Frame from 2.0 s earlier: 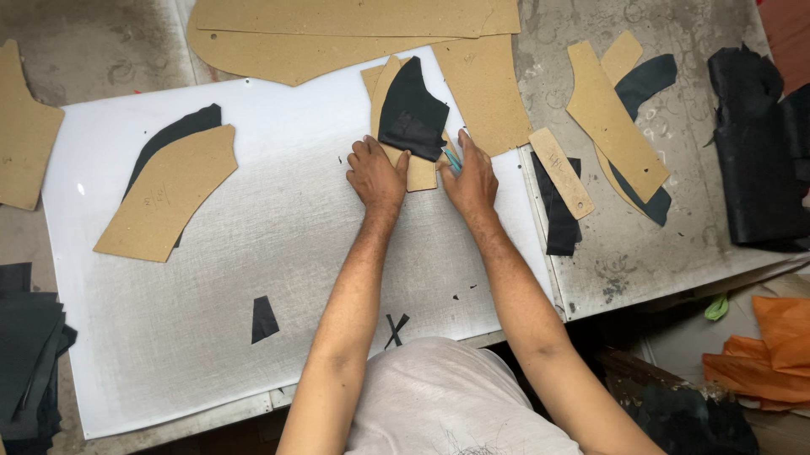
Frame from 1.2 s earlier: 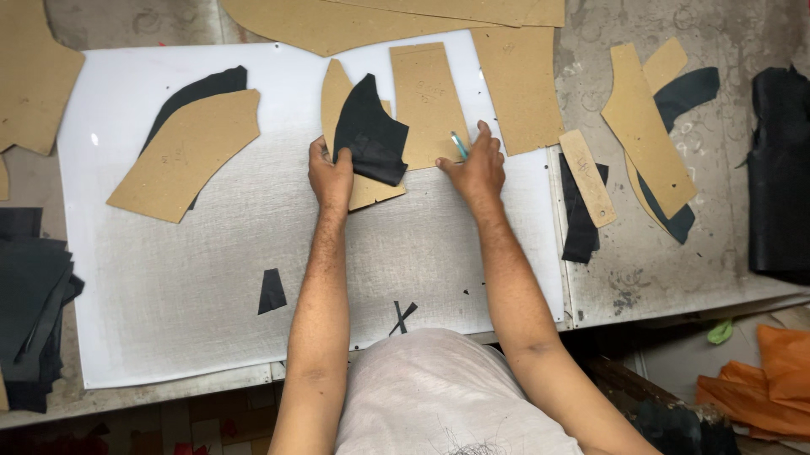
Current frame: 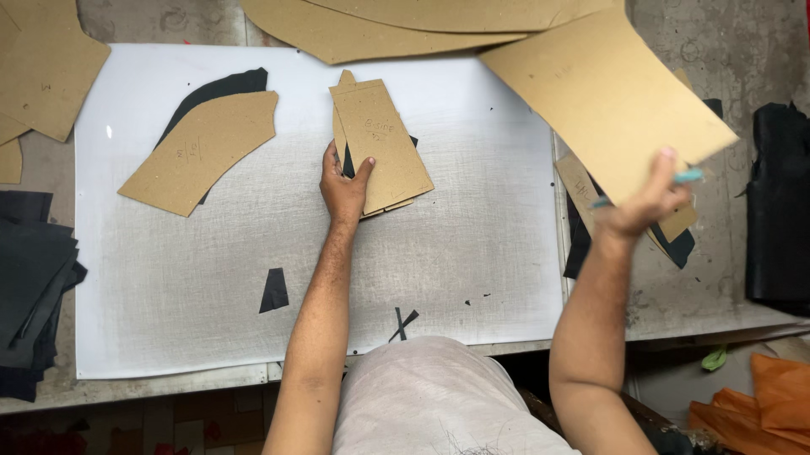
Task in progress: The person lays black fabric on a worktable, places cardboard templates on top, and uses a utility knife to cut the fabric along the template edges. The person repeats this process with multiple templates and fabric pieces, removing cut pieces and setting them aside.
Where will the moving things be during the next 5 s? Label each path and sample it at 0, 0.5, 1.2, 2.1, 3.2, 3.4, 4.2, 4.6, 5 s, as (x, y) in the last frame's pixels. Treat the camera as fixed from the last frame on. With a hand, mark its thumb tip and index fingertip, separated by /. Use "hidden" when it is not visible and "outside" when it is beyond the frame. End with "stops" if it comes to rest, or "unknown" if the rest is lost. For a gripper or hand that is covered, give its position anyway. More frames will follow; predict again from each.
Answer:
teal utility knife: (648, 188) (592, 183) (574, 205) stops
stack of curved cardboard templates with black piece: (346, 152) (331, 140) (387, 167) stops
trapezoid cardboard template: (381, 144) (362, 125) (397, 146) stops
large long cardboard template: (607, 101) (543, 76) (519, 156) stops
large ragged black fabric: hidden hidden hidden outside (406, 261) (379, 242) (362, 258) (308, 296) (390, 211)
left hand: (369, 157)/(337, 138) (362, 139)/(319, 134) (278, 299)/(273, 290) (424, 301)/(431, 290) (366, 243)/(355, 208) (345, 266)/(335, 240) (341, 264)/(332, 266) (202, 307)/(195, 284) (235, 246)/(220, 186)
right hand: (658, 151)/(643, 144) (604, 149)/(603, 150) (456, 212)/(484, 179) (616, 446)/(622, 441) (467, 242)/(478, 215) (468, 264)/(468, 251) (398, 309)/(392, 303) (387, 295)/(382, 274) (486, 225)/(492, 204)

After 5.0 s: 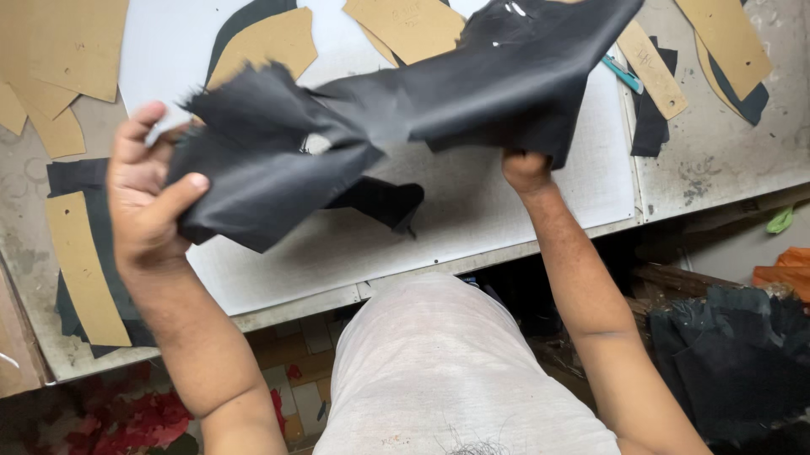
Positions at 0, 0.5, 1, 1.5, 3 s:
large ragged black fabric: (380, 120) (435, 175) (419, 182) (209, 105) (323, 214)
left hand: (203, 185)/(165, 116) (274, 235)/(256, 214) (301, 239)/(315, 230) (66, 80)/(52, 79) (403, 203)/(382, 172)
right hand: (501, 123)/(507, 95) (606, 190)/(595, 190) (508, 200)/(519, 182) (338, 148)/(334, 131) (499, 152)/(506, 153)

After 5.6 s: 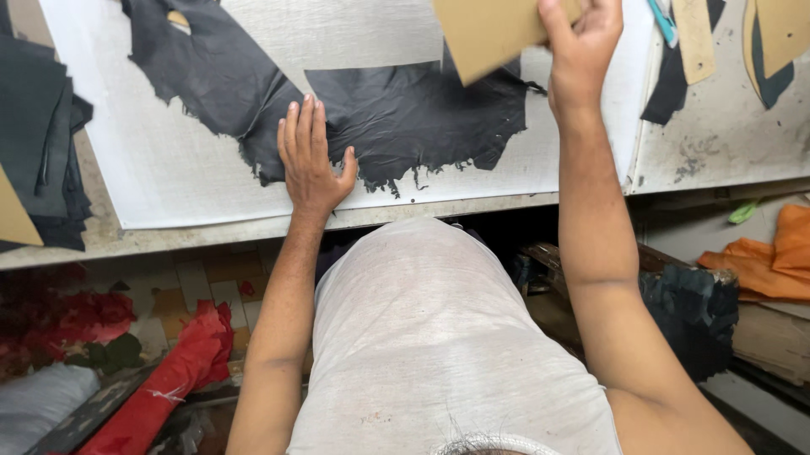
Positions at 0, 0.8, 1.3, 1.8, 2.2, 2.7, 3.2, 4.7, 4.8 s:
teal utility knife: (662, 21) (662, 21) (662, 21) (662, 21) (662, 21) (609, 3) (358, 45) (148, 119) (145, 117)
trapezoid cardboard template: hidden (421, 121) (423, 105) (429, 110) (441, 122) (408, 123) stops
left hand: (344, 149)/(325, 110) (360, 158)/(359, 135) (364, 151)/(361, 128) (366, 153)/(371, 133) (375, 160)/(380, 138) (413, 170)/(409, 136) (411, 170)/(406, 137) (411, 163)/(400, 129) (409, 162)/(399, 129)

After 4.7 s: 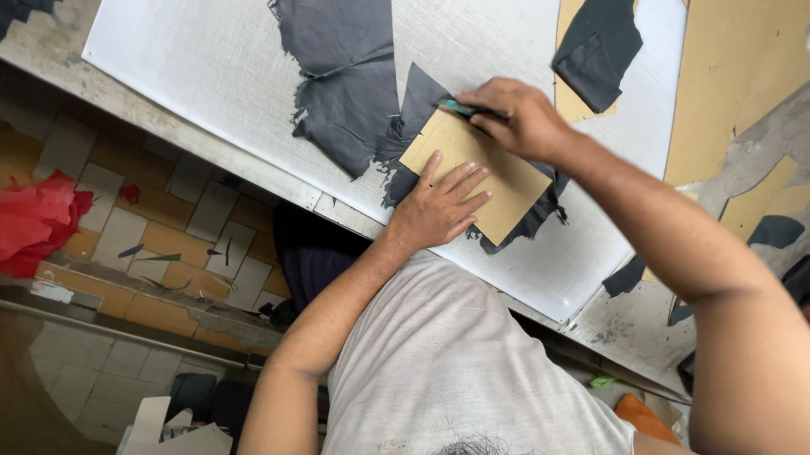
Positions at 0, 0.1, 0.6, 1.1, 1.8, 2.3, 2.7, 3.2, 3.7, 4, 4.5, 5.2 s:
teal utility knife: (461, 109) (478, 114) (697, 235) (714, 294) (689, 367) (687, 359) (686, 352) (683, 341) (668, 327) (660, 321) (648, 311) (645, 305)
large ragged black fabric: (344, 82) (344, 82) (344, 82) (344, 82) (344, 82) (344, 82) (344, 82) (409, 77) (434, 82) (467, 95) (545, 117) (545, 117)
frayed black fabric offcut: hidden hidden hidden hidden hidden hidden (568, 288) (568, 288) (568, 288) (568, 288) (529, 289) (489, 273)
left hand: (476, 225)/(489, 196) (475, 223)/(488, 195) (480, 228)/(494, 199) (485, 245)/(520, 210) (463, 209)/(484, 190) (439, 187)/(496, 178) (434, 173)/(479, 172) (440, 203)/(457, 180) (441, 189)/(436, 190) (429, 182)/(433, 190) (469, 174)/(498, 192) (466, 173)/(496, 192)
right hand: (479, 115)/(465, 95) (469, 125)/(460, 105) (577, 212)/(576, 198) (535, 233)/(547, 220) (512, 307)/(507, 294) (452, 233)/(449, 210) (504, 263)/(497, 252) (455, 261)/(473, 239) (443, 248)/(453, 228) (466, 278)/(476, 260) (467, 230)/(488, 216) (466, 228)/(487, 214)

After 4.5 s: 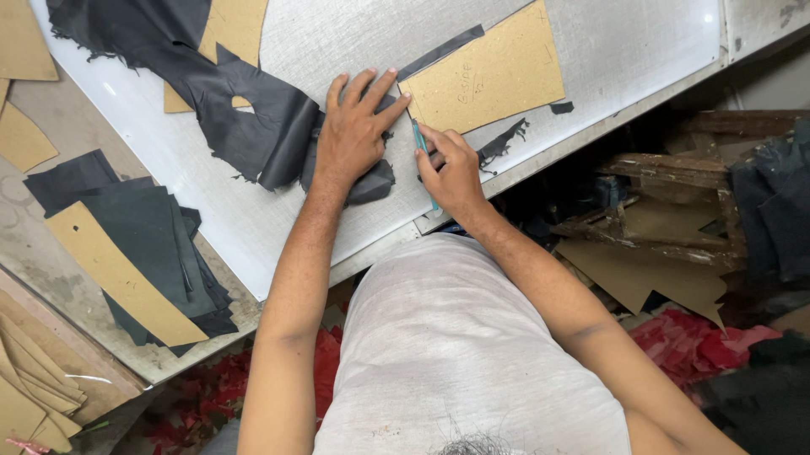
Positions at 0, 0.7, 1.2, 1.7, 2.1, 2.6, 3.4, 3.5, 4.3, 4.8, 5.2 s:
teal utility knife: (421, 144) (421, 144) (495, 147) (583, 138) (538, 86) outside (376, 100) (383, 100) outside (647, 49) outside
trapezoid cardboard template: (483, 73) (483, 73) (477, 75) (495, 47) (295, 10) stops
large ragged black fabric: (240, 114) (240, 114) (240, 114) (240, 114) (240, 114) (185, 195) (293, 271) (278, 279) (93, 97) (378, 52) (378, 58)
four-sided black fabric panel: hidden hidden hidden (477, 107) (423, 97) outside outside stops
frayed black fabric offcut: (491, 147) (492, 149) (432, 184) stops
left hand: (371, 116)/(407, 94) (369, 120)/(406, 96) (418, 120)/(404, 100) (430, 99)/(440, 81) (448, 129)/(429, 126) (287, 139)/(264, 125) (317, 443)/(310, 416) outside/(282, 454) (59, 155)/(24, 128) (241, 173)/(199, 164) (247, 169)/(208, 164)
right hand: (417, 153)/(417, 124) (418, 151)/(416, 123) (483, 161)/(487, 130) (552, 133)/(555, 113) (503, 101)/(525, 62) outside (324, 53)/(311, 70) (333, 48)/(325, 58) outside (599, 41)/(601, 23) outside

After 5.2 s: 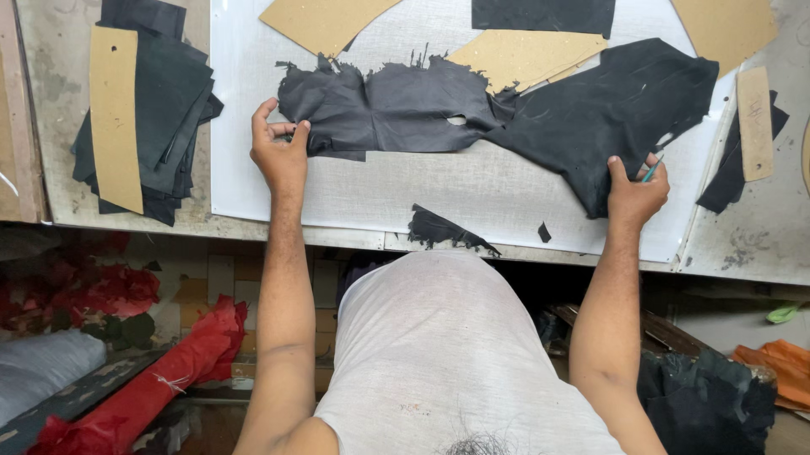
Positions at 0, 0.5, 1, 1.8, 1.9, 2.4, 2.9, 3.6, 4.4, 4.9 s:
teal utility knife: (651, 172) (652, 185) (666, 112) (597, 159) (604, 131) (594, 163) (587, 160) (588, 183) (522, 53) (606, 4)
trapezoid cardboard template: (525, 57) (525, 57) (525, 57) (525, 57) (525, 57) (525, 57) (525, 57) (525, 57) (599, 27) (513, 32)
large ragged black fabric: (494, 120) (493, 123) (493, 110) (388, 106) (401, 100) (445, 99) (442, 117) (447, 136) (424, 141) (424, 141)
four-sided black fabric panel: (542, 15) (542, 15) (542, 15) (542, 15) (542, 15) (542, 15) (542, 15) (542, 15) (509, 15) outside
left hand: (304, 126)/(274, 99) (308, 141)/(293, 120) (298, 111)/(296, 94) (211, 251)/(202, 239) (224, 229)/(204, 218) (308, 122)/(292, 121) (286, 166)/(270, 162) (384, 147)/(390, 132) (502, 246)/(521, 192) (457, 221)/(476, 170)
right hand: (615, 162)/(645, 158) (621, 174)/(633, 166) (652, 79)/(663, 78) (591, 123)/(585, 111) (574, 112)/(582, 97) (582, 154)/(577, 144) (564, 157)/(572, 161) (562, 174)/(581, 154) (503, 64)/(554, 21) (556, 18)/outside

